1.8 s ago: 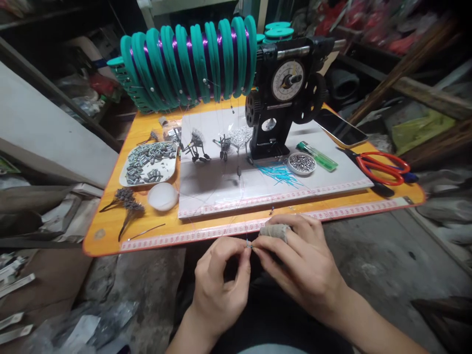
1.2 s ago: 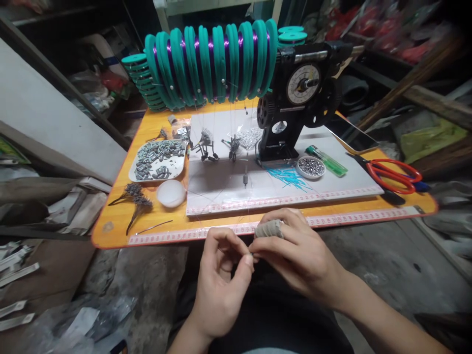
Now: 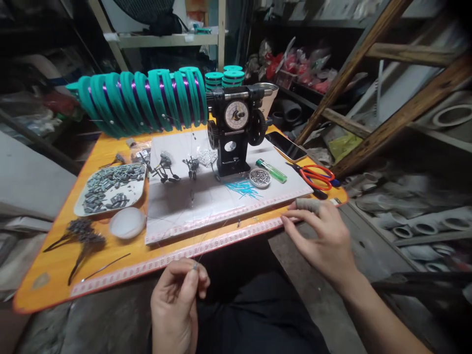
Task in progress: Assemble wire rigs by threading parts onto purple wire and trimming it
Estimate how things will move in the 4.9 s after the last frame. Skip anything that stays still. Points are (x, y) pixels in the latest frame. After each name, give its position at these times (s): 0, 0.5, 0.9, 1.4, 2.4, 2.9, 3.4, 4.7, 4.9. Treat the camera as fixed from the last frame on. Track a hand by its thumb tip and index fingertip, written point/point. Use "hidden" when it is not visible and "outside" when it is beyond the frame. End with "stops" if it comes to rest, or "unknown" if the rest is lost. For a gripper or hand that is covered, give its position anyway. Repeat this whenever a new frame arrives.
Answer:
purple wire rig with small metal fitting: (198, 266) (212, 260) (228, 248) (211, 244) (215, 250) (222, 245) (229, 243) (253, 250) (243, 253)
left hand: (199, 268)/(198, 277) (212, 258)/(213, 258) (227, 251)/(224, 263) (209, 251)/(210, 258) (213, 255)/(211, 262) (216, 259)/(225, 259) (230, 253)/(228, 262) (248, 260)/(252, 262) (237, 264)/(244, 263)
right hand: (284, 223)/(283, 220) (257, 273)/(240, 263) (257, 255)/(234, 246) (216, 225)/(203, 234) (227, 258)/(218, 264) (210, 232)/(201, 239) (228, 265)/(230, 263) (275, 266)/(273, 282) (260, 263)/(255, 278)

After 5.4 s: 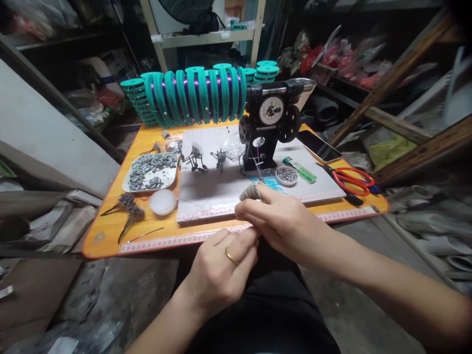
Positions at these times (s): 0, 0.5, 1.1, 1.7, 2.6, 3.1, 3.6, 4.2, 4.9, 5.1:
purple wire rig with small metal fitting: (257, 229) (254, 239) (255, 247) (257, 242) (257, 239) (260, 244) (256, 244) (260, 241) (261, 238) (257, 240)
left hand: (251, 247)/(262, 251) (255, 238)/(249, 249) (252, 243)/(253, 246) (257, 242)/(247, 254) (254, 243)/(250, 253) (253, 245)/(255, 250) (256, 243)/(249, 256) (255, 251)/(260, 255) (252, 252)/(265, 252) (254, 248)/(254, 254)
right hand: (252, 215)/(240, 219) (256, 249)/(256, 252) (262, 231)/(257, 238) (263, 250)/(257, 255) (263, 230)/(250, 223) (259, 233)/(255, 238) (266, 251)/(257, 251) (257, 223)/(248, 224) (254, 219)/(247, 227) (257, 228)/(249, 228)

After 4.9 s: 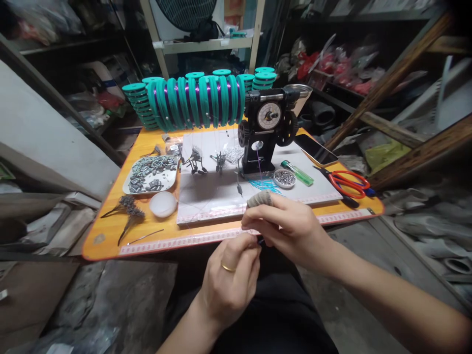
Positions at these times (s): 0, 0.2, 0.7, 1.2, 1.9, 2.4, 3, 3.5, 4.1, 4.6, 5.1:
purple wire rig with small metal fitting: (260, 239) (256, 241) (253, 243) (250, 240) (256, 243) (253, 239) (256, 243) (256, 242) (249, 234) (236, 236) (240, 235)
left hand: (251, 253)/(264, 253) (252, 250)/(253, 256) (253, 252)/(253, 258) (248, 246)/(245, 255) (253, 252)/(253, 257) (245, 255)/(260, 255) (258, 247)/(254, 255) (251, 254)/(256, 257) (240, 255)/(250, 252) (233, 241)/(233, 248) (243, 237)/(235, 248)
right hand: (253, 220)/(246, 228) (256, 229)/(247, 229) (257, 240)/(249, 243) (258, 243)/(254, 238) (268, 253)/(253, 254) (253, 228)/(242, 231) (264, 253)/(259, 257) (269, 252)/(254, 254) (253, 226)/(244, 234) (243, 238)/(237, 238) (247, 234)/(243, 239)

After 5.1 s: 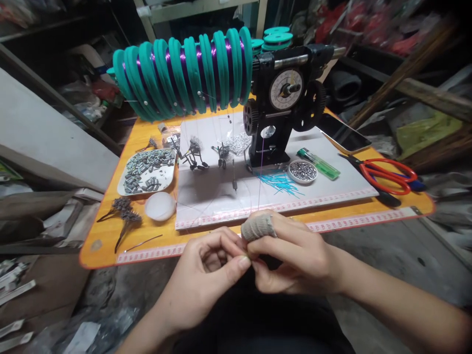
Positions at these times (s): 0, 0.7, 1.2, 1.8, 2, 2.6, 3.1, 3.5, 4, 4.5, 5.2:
purple wire rig with small metal fitting: (248, 253) (246, 254) (248, 253) (258, 245) (258, 246) (254, 241) (250, 243) (247, 241) (249, 245) (263, 259) (247, 283)
left hand: (253, 257)/(242, 269) (246, 256)/(239, 268) (250, 255)/(240, 267) (252, 247)/(257, 244) (249, 236)/(249, 232) (248, 249)/(239, 235) (245, 247)/(240, 227) (227, 241)/(229, 240) (228, 250)/(240, 247) (257, 262)/(257, 260) (245, 280)/(248, 282)
right hand: (257, 251)/(252, 261) (255, 252)/(250, 257) (257, 250)/(253, 260) (266, 242)/(267, 247) (267, 244)/(267, 250) (262, 239)/(263, 243) (258, 239)/(254, 242) (258, 238)/(256, 243) (258, 241)/(258, 245) (273, 246)/(273, 257) (257, 273)/(254, 285)

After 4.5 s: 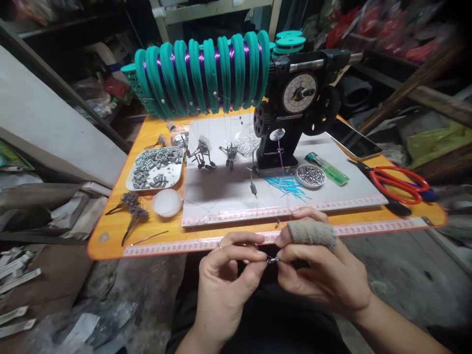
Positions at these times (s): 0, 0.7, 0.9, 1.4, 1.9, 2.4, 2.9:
purple wire rig with small metal fitting: (271, 260) (254, 282) (248, 284) (251, 283) (227, 285) (230, 284) (241, 275)
left hand: (264, 262)/(266, 260) (253, 280)/(256, 281) (245, 275)/(245, 269) (241, 266)/(231, 253) (213, 269)/(200, 276) (159, 256)/(161, 239) (233, 288)/(235, 291)
right hand: (281, 247)/(282, 258) (264, 274)/(262, 285) (259, 273)/(257, 286) (266, 273)/(263, 288) (243, 282)/(237, 294) (241, 276)/(237, 291) (245, 269)/(245, 274)

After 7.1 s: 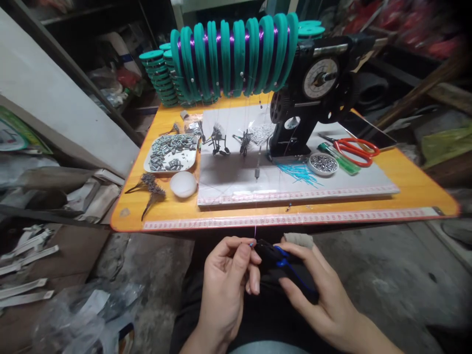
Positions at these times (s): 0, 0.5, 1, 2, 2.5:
purple wire rig with small metal fitting: (254, 242) (254, 246) (243, 253) (231, 253) (254, 259)
blue and black cutting pliers: (284, 263) (277, 267) (267, 270) (426, 186) (470, 172)
left hand: (249, 243)/(254, 244) (230, 245)/(249, 269) (215, 250)/(235, 284) (198, 260)/(222, 282) (227, 274)/(245, 296)
right hand: (285, 274)/(279, 248) (273, 290)/(259, 259) (269, 293)/(253, 263) (387, 199)/(412, 173) (268, 271)/(236, 208)

